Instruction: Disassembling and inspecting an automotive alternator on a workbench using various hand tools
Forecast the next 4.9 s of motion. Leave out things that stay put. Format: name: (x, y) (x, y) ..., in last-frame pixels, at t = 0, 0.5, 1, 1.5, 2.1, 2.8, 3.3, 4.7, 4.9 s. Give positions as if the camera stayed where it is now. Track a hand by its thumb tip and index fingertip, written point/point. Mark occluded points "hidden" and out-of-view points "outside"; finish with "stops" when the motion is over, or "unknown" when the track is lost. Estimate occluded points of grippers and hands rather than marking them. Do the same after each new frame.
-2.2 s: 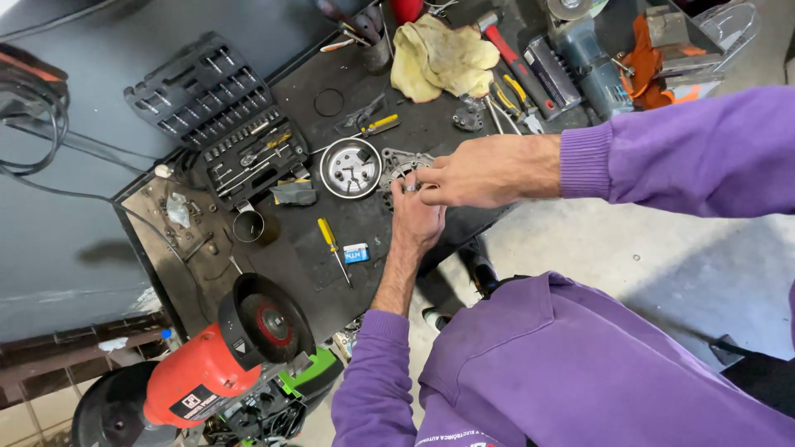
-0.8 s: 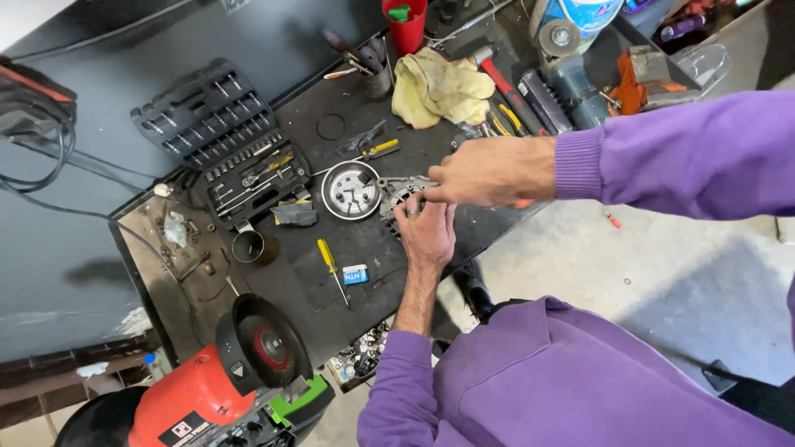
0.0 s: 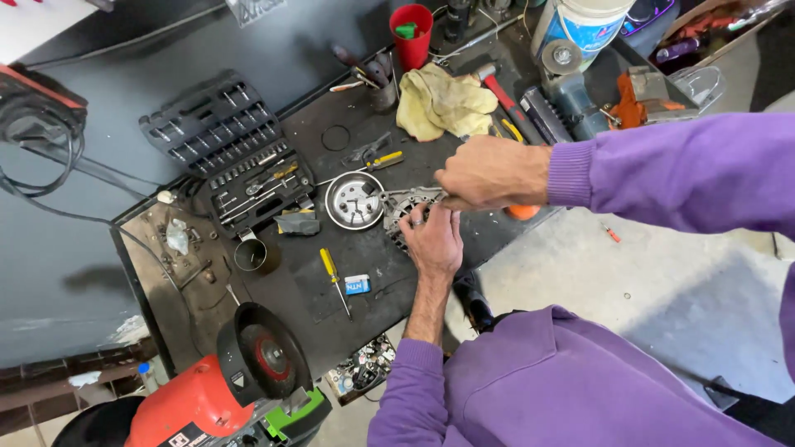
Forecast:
right hand: (454, 209)/(459, 185) (465, 206)/(462, 191) (466, 203)/(453, 190) (453, 201)/(461, 185) (455, 208)/(455, 185) (448, 200)/(470, 180) (460, 205)/(465, 182) (465, 201)/(462, 187) (450, 195)/(483, 181)

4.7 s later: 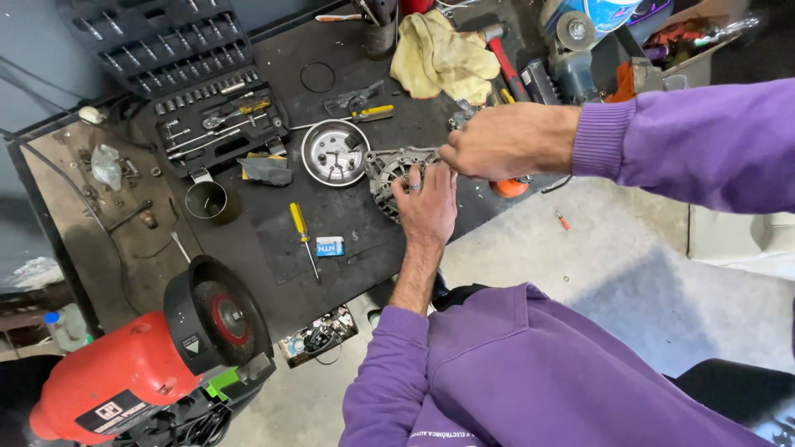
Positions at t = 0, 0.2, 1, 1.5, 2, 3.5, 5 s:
gray metal alternator: (400, 178) (399, 179) (394, 176) (395, 179) (395, 177) (394, 178) (417, 181)
left hand: (453, 175)/(444, 168) (453, 173)/(444, 166) (449, 168)/(438, 166) (449, 169)/(440, 166) (450, 169)/(440, 167) (448, 172)/(439, 164) (402, 152)/(400, 143)
right hand: (467, 172)/(466, 155) (452, 162)/(487, 152) (451, 163)/(471, 149) (452, 158)/(479, 147) (446, 154)/(481, 149) (465, 153)/(477, 157) (419, 118)/(405, 112)

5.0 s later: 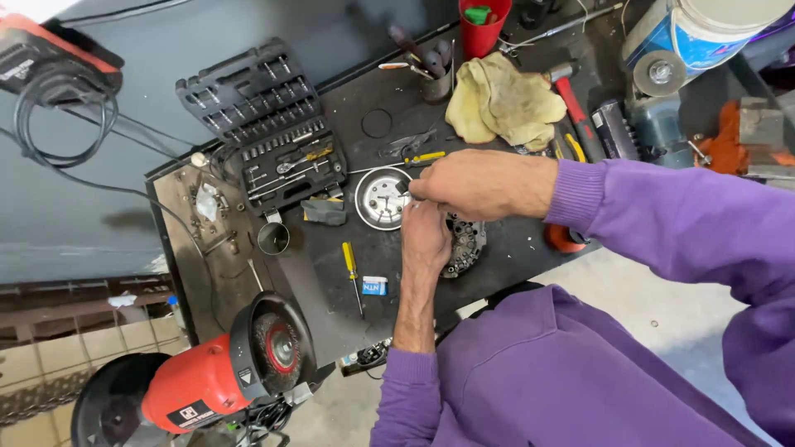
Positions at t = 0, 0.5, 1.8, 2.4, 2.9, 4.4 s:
left hand: (444, 212)/(443, 202) (427, 220)/(434, 208) stops
right hand: (445, 207)/(432, 200) (463, 200)/(438, 198) (433, 211)/(424, 198) (427, 198)/(417, 199) (431, 202)/(418, 192) (425, 196)/(425, 188)

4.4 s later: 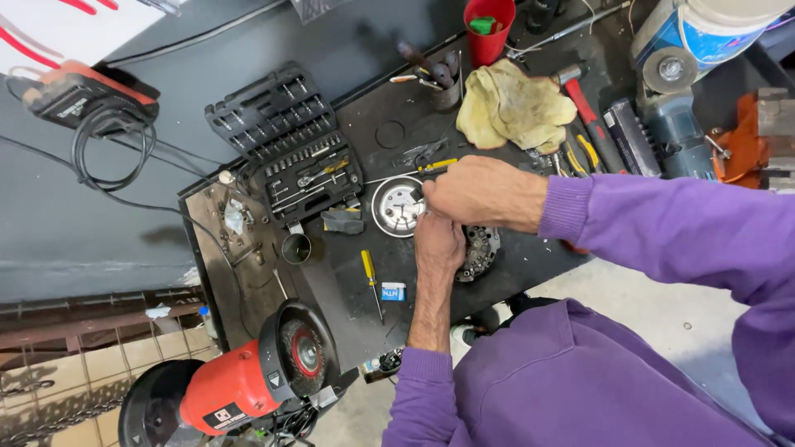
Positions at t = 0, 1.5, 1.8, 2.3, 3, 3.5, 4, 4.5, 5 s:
right hand: (445, 202)/(445, 194) (449, 209)/(444, 193) (433, 207)/(462, 196) (446, 210)/(449, 193) (436, 202)/(465, 197) (448, 208)/(448, 192) (447, 208)/(449, 189) (454, 205)/(450, 192) (443, 209)/(460, 190)

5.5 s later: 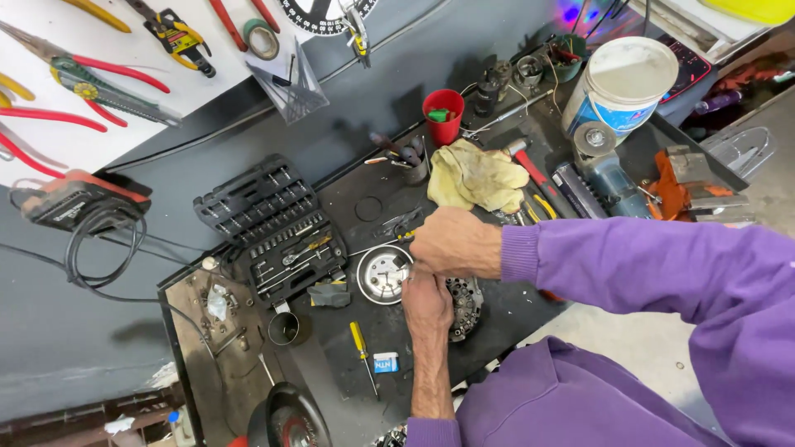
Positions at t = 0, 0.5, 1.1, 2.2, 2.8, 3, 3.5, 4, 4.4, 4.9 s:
gray metal alternator: (461, 307) (460, 304) (457, 298) (443, 302) (447, 304) (443, 307) (438, 303) stops
yellow and black socket driver: hidden hidden (433, 257) (479, 333) (488, 342) (486, 342) (472, 336) (460, 331) (466, 339) (468, 339)
left hand: (437, 280)/(435, 269) (439, 282)/(434, 272) (436, 270)/(424, 265) (467, 357)/(440, 309) (481, 339)/(454, 312) (481, 339)/(454, 315) (482, 331)/(477, 328) (484, 335)/(478, 331) (485, 334)/(477, 329) (485, 332)/(479, 324)
right hand: (420, 264)/(430, 254) (428, 272)/(420, 255) (503, 235)/(502, 211) (487, 348)/(488, 332) (490, 360)/(489, 342) (480, 355)/(500, 334) (469, 345)/(470, 326) (458, 341)/(474, 319) (462, 346)/(477, 325) (466, 338)/(506, 331)

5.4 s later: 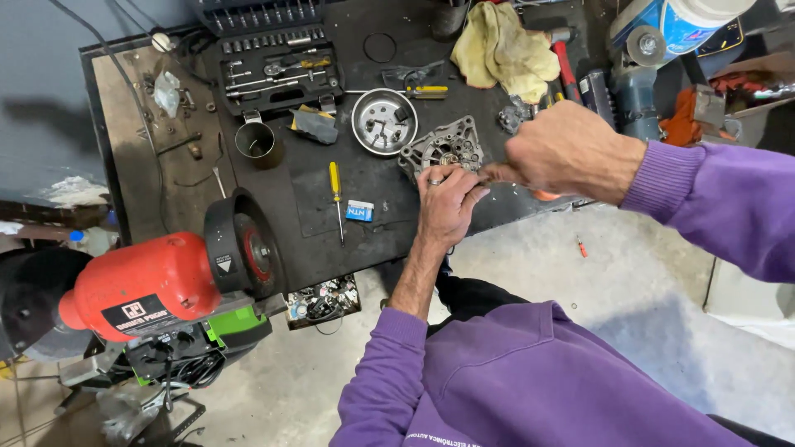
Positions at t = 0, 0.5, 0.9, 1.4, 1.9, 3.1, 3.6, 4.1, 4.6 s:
yellow and black socket driver: (489, 174) (497, 181) (498, 179) (491, 177) (491, 171) (497, 161) (508, 165) (502, 175) (501, 171)
right hand: (490, 176)/(544, 173) (506, 183)/(507, 170) (507, 183)/(510, 168) (508, 189)/(504, 166) (497, 176)/(521, 165) (496, 167)/(518, 149) (506, 177)/(521, 157) (507, 187)/(519, 161) (500, 174)/(535, 163)

